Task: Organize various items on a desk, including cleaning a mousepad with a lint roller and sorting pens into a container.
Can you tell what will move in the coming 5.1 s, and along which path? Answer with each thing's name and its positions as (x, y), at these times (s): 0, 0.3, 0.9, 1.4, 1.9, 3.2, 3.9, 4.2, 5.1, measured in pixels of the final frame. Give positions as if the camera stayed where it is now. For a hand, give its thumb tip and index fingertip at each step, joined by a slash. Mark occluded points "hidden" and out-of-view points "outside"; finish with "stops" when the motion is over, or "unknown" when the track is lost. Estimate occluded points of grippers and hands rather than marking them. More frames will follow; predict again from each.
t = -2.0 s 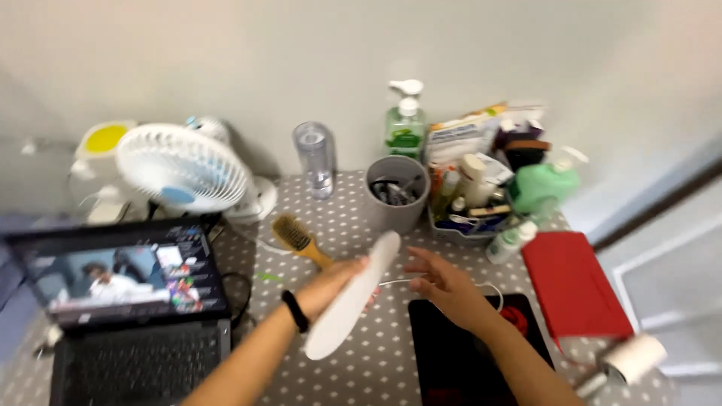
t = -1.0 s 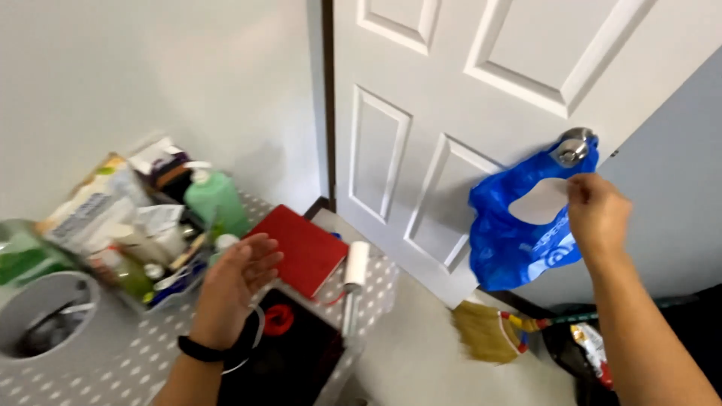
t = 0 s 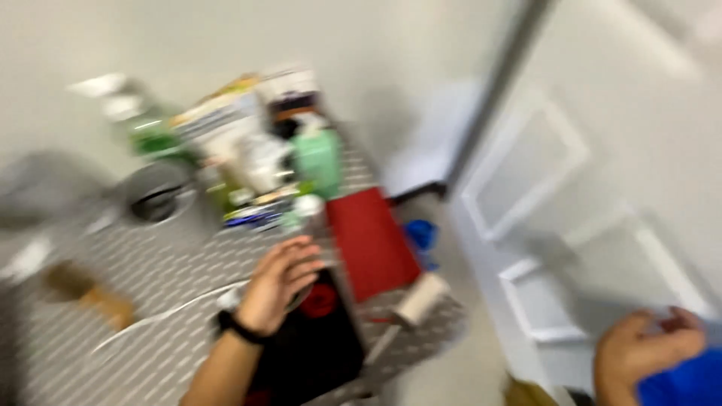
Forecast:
small green stick: (40, 346) (40, 346) (44, 335) (48, 327) (45, 329) (54, 331) (39, 331) stops
left hand: (290, 250)/(306, 240) (181, 288)/(195, 274) (71, 350)/(67, 325) (75, 335)/(72, 334) (71, 339)/(72, 339) (80, 341)/(82, 341) (67, 340)/(72, 339) stops
right hand: (641, 326)/(660, 317) (402, 230)/(404, 228) (100, 319)/(95, 317) (48, 307)/(47, 302) (48, 275)/(62, 273) (52, 274)/(49, 273) (42, 284)/(44, 284) (65, 268)/(67, 267) (84, 246)/(89, 242)

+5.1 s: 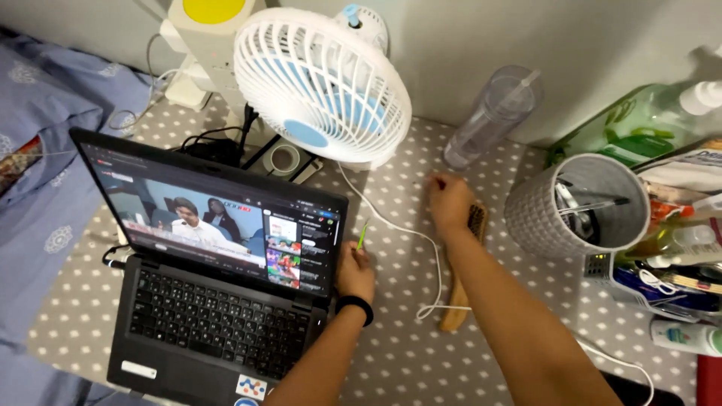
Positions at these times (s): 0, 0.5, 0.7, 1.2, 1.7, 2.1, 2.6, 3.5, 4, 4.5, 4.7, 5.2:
small green stick: (361, 237) (362, 238) (358, 238) (579, 302) outside outside hidden hidden hidden hidden hidden hidden
wooden hairbrush: (468, 259) (468, 259) (468, 259) (468, 259) (468, 259) (468, 259) (468, 259) (468, 259) (468, 259) (473, 259) (518, 248) outside
left hand: (359, 250)/(359, 250) (361, 252)/(358, 248) (361, 251)/(359, 248) (566, 320)/(565, 317) outside outside outside (565, 398)/(564, 378) (400, 313)/(404, 303) (404, 298)/(410, 288) (447, 297)/(443, 274) (582, 262)/(586, 238)
right hand: (431, 180)/(431, 176) (432, 189)/(429, 186) (482, 197)/(482, 197) outside outside outside outside outside (474, 306)/(469, 293) (468, 291)/(485, 276) (498, 280)/(497, 269) (669, 289)/(676, 240)

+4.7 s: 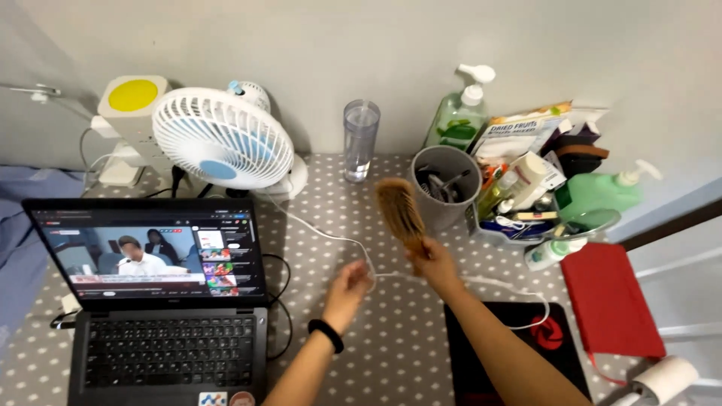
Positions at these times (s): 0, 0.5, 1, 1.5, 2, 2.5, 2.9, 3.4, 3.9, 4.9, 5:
wooden hairbrush: (405, 221) (456, 191) (469, 139) (467, 145) (432, 158) stops
small round mirror: (593, 222) (593, 222) (593, 222) (593, 222) (594, 224) (621, 195) (492, 135) (446, 151) (442, 188) stops
metal nail clipper: hidden hidden hidden hidden hidden hidden hidden hidden hidden (471, 213) (460, 228)
left hand: (369, 278)/(363, 262) (426, 206)/(427, 192) (398, 193)/(397, 182) (401, 207)/(404, 200) (400, 212)/(404, 206) (398, 196)/(404, 190) (395, 203)/(401, 196) (372, 211)/(379, 205) (381, 216)/(388, 211) (469, 225)/(471, 233) (460, 232)/(467, 237)
right hand: (407, 256)/(407, 250) (462, 199)/(465, 173) (459, 145)/(463, 111) (463, 146)/(477, 130) (585, 211)/(628, 204) (644, 182)/(659, 173) (513, 134)/(510, 127) (457, 139)/(457, 121) (531, 199)/(528, 186) (498, 221)/(493, 228) (501, 224)/(500, 225)

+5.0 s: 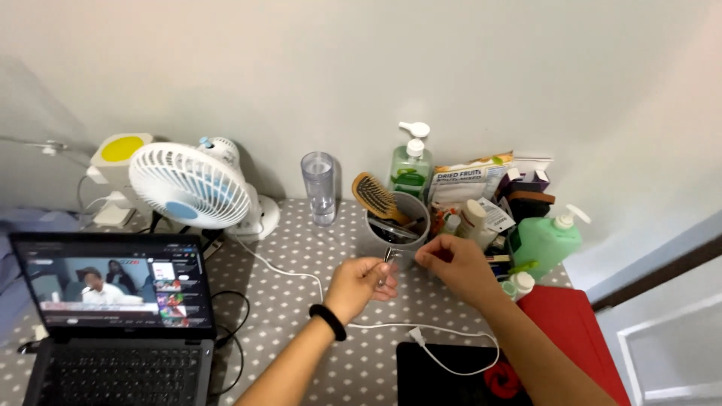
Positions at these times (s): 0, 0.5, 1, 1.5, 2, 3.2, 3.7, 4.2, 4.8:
small round mirror: (390, 227) (390, 227) (390, 227) (390, 227) (390, 227) (397, 196) (401, 199) (406, 201) (413, 203)
metal nail clipper: (387, 262) (354, 262) (372, 286) (391, 294) (421, 221) hidden hidden hidden hidden
left hand: (385, 265)/(396, 271) (353, 270)/(361, 268) (370, 289)/(379, 286) (382, 302)/(389, 302) (385, 284)/(386, 271) (397, 224)/(400, 221) (393, 229)/(395, 219) (375, 232)/(372, 207) (341, 253)/(343, 233)
right hand: (418, 257)/(420, 258) (365, 303)/(359, 291) (364, 313)/(376, 287) (402, 291)/(398, 280) (419, 222)/(424, 216) (411, 188)/(420, 188) (413, 191)/(421, 190) (418, 199)/(430, 179) (424, 227)/(425, 213)

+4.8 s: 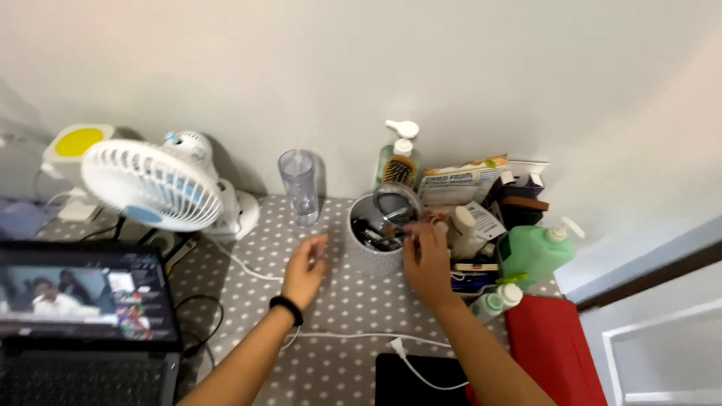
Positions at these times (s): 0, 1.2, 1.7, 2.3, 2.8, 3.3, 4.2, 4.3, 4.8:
white fan cord with plug: (398, 346) (337, 255) (103, 95) (119, 201) (160, 203) (158, 198) (95, 182) stops
left hand: (322, 261)/(325, 239) (230, 306)/(238, 295) (17, 216)/(23, 198) (18, 165)/(27, 147) (83, 169)/(104, 145) (89, 172)/(108, 148) outside outside/(6, 380) outside/(54, 359)
right hand: (409, 239)/(411, 225) (336, 257)/(329, 242) (121, 108)/(122, 91) (107, 195)/(114, 201) (154, 200)/(155, 204) (154, 181)/(150, 188) (267, 345)/(260, 356) (260, 361)/(248, 374) (203, 352)/(171, 367)

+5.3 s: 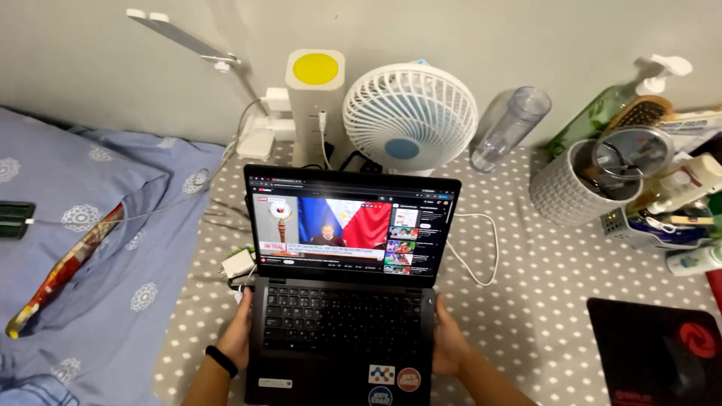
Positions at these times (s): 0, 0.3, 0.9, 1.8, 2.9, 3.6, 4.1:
black laptop: (344, 285) (344, 285) (362, 285) (496, 258) (492, 278) (487, 277) (489, 273)
left hand: (250, 291)/(284, 300) (250, 290)/(282, 299) (265, 296)/(298, 300) (394, 262)/(425, 270) (399, 271)/(419, 276) (390, 281)/(406, 283) (389, 274)/(408, 283)
right hand: (439, 294)/(393, 310) (437, 288)/(386, 303) (459, 286)/(415, 298) (590, 267)/(541, 278) (575, 286)/(535, 297) (588, 283)/(538, 292) (585, 284)/(533, 291)

